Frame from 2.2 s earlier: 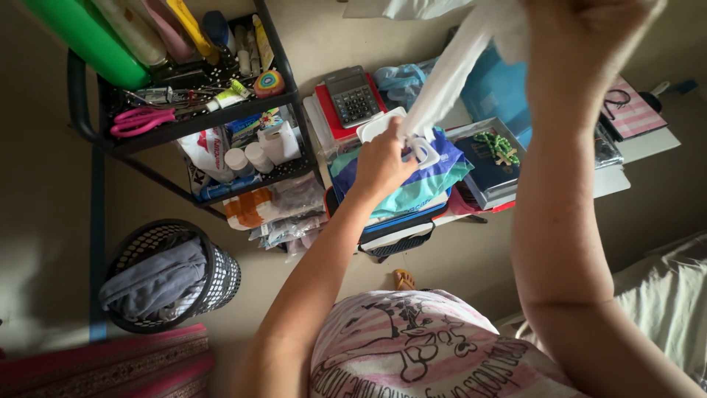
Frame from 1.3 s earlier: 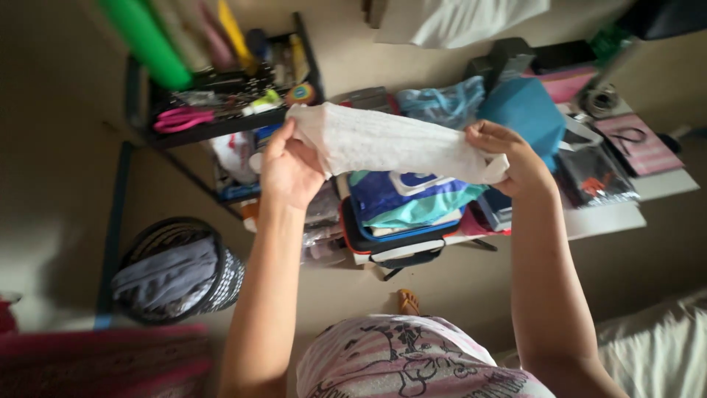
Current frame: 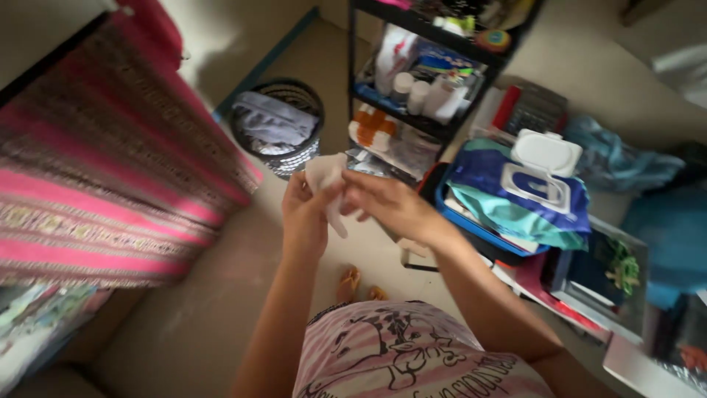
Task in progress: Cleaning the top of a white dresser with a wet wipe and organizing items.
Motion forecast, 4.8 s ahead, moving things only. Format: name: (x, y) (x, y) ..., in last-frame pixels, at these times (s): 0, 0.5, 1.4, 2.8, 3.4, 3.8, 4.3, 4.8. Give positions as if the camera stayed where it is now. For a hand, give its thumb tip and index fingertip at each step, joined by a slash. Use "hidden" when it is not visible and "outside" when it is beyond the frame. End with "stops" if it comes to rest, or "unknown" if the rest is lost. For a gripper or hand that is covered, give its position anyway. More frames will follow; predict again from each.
white wet wipe: (328, 186) (389, 192) (381, 193) outside outside outside outside outside
blue and teal wet wipes pack with flip lid: (521, 196) (496, 164) (500, 167) hidden hidden hidden hidden hidden
left hand: (334, 185)/(324, 173) (390, 185)/(383, 166) (381, 187)/(373, 169) outside unknown
right hand: (366, 188)/(346, 178) (479, 180)/(499, 158) (519, 149)/(517, 149) outside outside outside outside outside

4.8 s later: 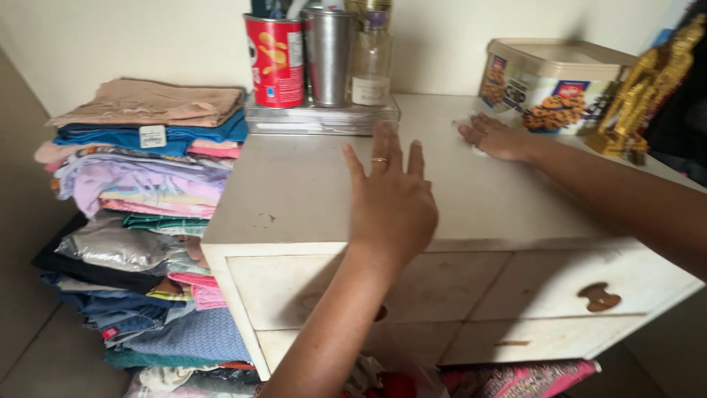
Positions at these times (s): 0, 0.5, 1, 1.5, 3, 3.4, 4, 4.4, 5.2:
white wet wipe: (477, 139) (457, 98) (425, 106) hidden (501, 158) (472, 130) (420, 142) (373, 152) (479, 187)
left hand: (425, 183)/(412, 139) (427, 181)/(414, 135) (427, 176)/(416, 129) (428, 175)/(411, 126) (346, 182)/(320, 132) (348, 166)/(320, 121) (350, 163)/(326, 117) (324, 172)/(283, 107) (296, 178)/(275, 125)
right hand: (464, 131)/(468, 119) (440, 111)/(437, 102) (413, 121)/(402, 109) (450, 192)/(424, 165) (483, 134)/(480, 111) (457, 130)/(472, 114) (423, 142)/(416, 118) (384, 168)/(373, 144) (305, 265)/(286, 247)

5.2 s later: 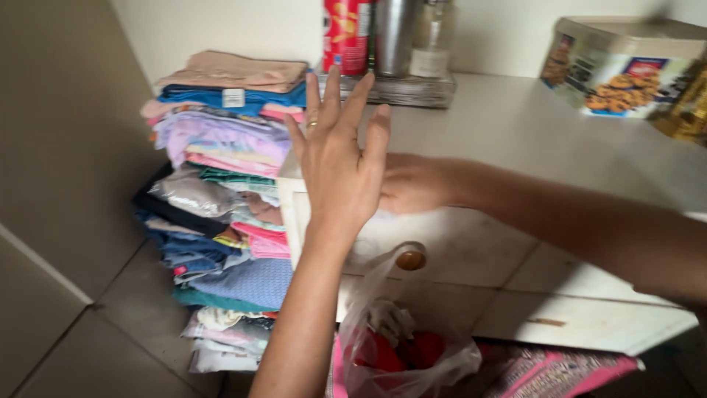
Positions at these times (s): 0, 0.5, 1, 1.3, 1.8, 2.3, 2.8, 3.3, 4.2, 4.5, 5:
white wet wipe: (532, 148) (629, 175) (408, 176) (275, 176) (508, 192) outside (699, 168) outside (519, 100) (425, 82) (500, 121)
left hand: (379, 110)/(363, 69) (433, 139)/(416, 101) (467, 148)/(452, 97) (409, 122)/(390, 72) (432, 140)/(413, 101) (538, 154)/(519, 115) (595, 161)/(568, 120) (483, 171)/(458, 131) (283, 181)/(256, 135) (329, 159)/(302, 104) (448, 134)/(430, 95)
right hand: (367, 204)/(350, 191) (629, 212)/(614, 216) (441, 179)/(444, 158) (374, 179)/(375, 159) (408, 195)/(404, 182) outside outside outside (266, 186)/(258, 168) (432, 65)/(414, 58) (503, 133)/(494, 116)

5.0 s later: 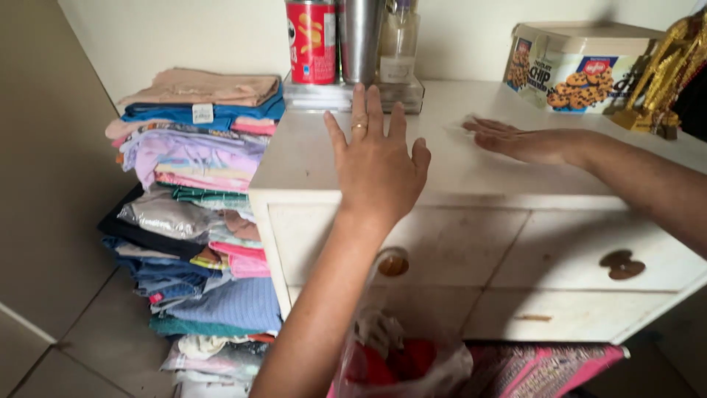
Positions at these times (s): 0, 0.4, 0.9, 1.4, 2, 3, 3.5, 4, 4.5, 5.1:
white wet wipe: (473, 129) (457, 127) (437, 124) (521, 159) (665, 218) outside outside hidden hidden hidden
left hand: (420, 143)/(398, 103) (404, 137)/(385, 98) (413, 135)/(394, 84) (340, 166)/(334, 99) (482, 223)/(493, 168) outside outside outside unknown
right hand: (477, 141)/(467, 124) (449, 99)/(448, 92) (437, 138)/(419, 117) (301, 201)/(281, 182) (660, 207)/(650, 177) outside outside outside unknown

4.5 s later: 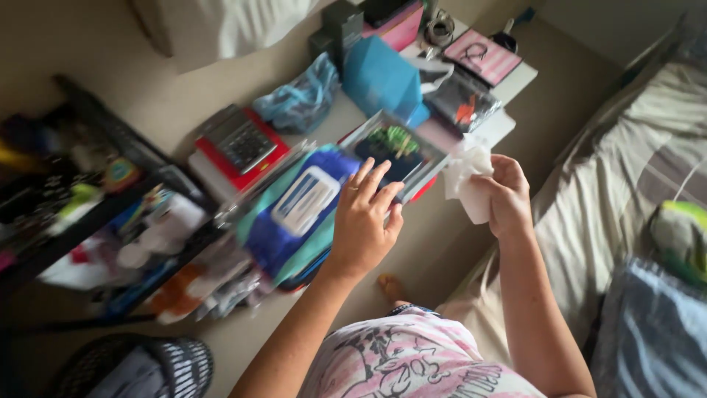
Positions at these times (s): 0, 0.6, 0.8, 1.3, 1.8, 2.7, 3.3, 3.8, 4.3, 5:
white wet wipe: (470, 177) (506, 99) (498, 101) (510, 96) (510, 96) (510, 96) (510, 96) hidden hidden hidden
gray picture frame: (394, 156) (394, 156) (394, 156) (394, 156) (415, 141) (446, 120) (385, 186) (201, 357) outside outside
small dark blue Bible: (392, 155) (392, 155) (392, 155) (392, 155) (392, 155) (452, 121) (407, 197) outside outside outside
green bead rosary: (398, 140) (398, 140) (398, 140) (398, 140) (398, 140) (448, 101) (390, 156) (183, 333) outside outside
left hand: (397, 209)/(399, 188) (431, 148)/(432, 112) (424, 140)/(423, 105) (429, 153)/(419, 121) (432, 168)/(414, 139) (491, 165)/(416, 98) (424, 246)/(364, 110) outside outside unknown
right hand: (475, 181)/(486, 160) (509, 97)/(521, 85) (501, 99)/(515, 83) (473, 118)/(468, 120) (449, 135)/(452, 133) (488, 115)/(478, 119) (438, 156)/(422, 157) (258, 305)/(248, 299) outside outside

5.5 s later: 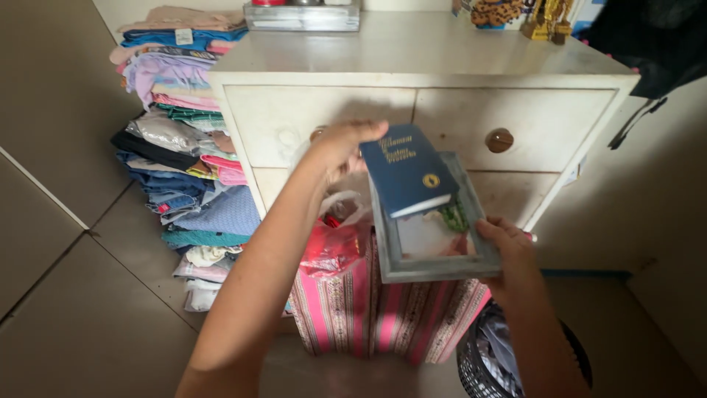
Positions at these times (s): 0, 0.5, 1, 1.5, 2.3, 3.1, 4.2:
gray picture frame: (433, 219) (417, 185) (425, 194) (463, 219) (484, 279) (498, 309) (510, 316)
small dark blue Bible: (407, 169) (383, 72) (388, 74) (383, 78) hidden hidden hidden
green bead rosary: (453, 214) (429, 168) (438, 175) (478, 205) (492, 274) (522, 302) (541, 207)
left hand: (385, 124)/(391, 131) (378, 27)/(374, 33) (382, 39)/(372, 30) (460, 194)/(457, 172) (473, 290)/(463, 276) (470, 308)/(471, 302) (485, 322)/(483, 309)
right hand: (484, 223)/(477, 221) (469, 190)/(461, 189) (479, 196)/(469, 195) (516, 231)/(512, 227) (510, 297)/(512, 273) (566, 225)/(554, 235) (650, 135)/(590, 141)

